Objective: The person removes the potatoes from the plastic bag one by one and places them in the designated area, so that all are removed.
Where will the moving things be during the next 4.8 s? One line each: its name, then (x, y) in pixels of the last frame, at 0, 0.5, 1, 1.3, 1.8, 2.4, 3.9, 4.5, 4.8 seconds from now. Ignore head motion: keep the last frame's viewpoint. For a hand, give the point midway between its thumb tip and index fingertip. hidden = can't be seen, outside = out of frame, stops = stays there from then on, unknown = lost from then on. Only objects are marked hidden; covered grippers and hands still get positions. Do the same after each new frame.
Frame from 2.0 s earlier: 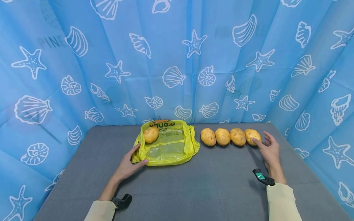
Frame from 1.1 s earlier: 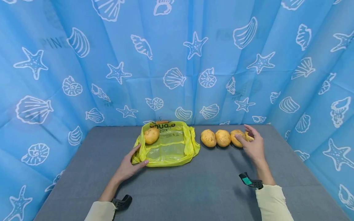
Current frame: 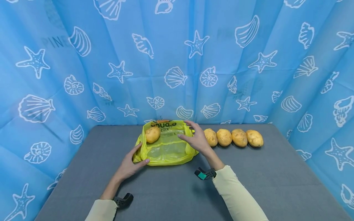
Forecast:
yellow potato: (153, 134) (153, 134) (153, 134) (153, 134) (153, 134) (154, 135) (165, 133) (185, 134) (202, 131)
right hand: (185, 128) (170, 130) (161, 132) (159, 131) (156, 132) (158, 133) (167, 133) (186, 133) (203, 130)

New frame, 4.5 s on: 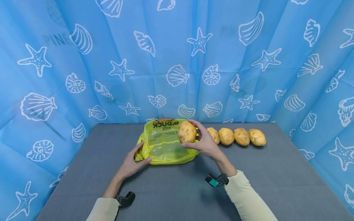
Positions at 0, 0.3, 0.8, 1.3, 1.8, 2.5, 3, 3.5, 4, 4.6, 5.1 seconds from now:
yellow potato: (187, 133) (204, 131) (232, 130) (258, 131) (274, 133) (275, 139) stops
right hand: (188, 132) (205, 129) (235, 128) (259, 128) (276, 130) (279, 137) (278, 137) (277, 135) stops

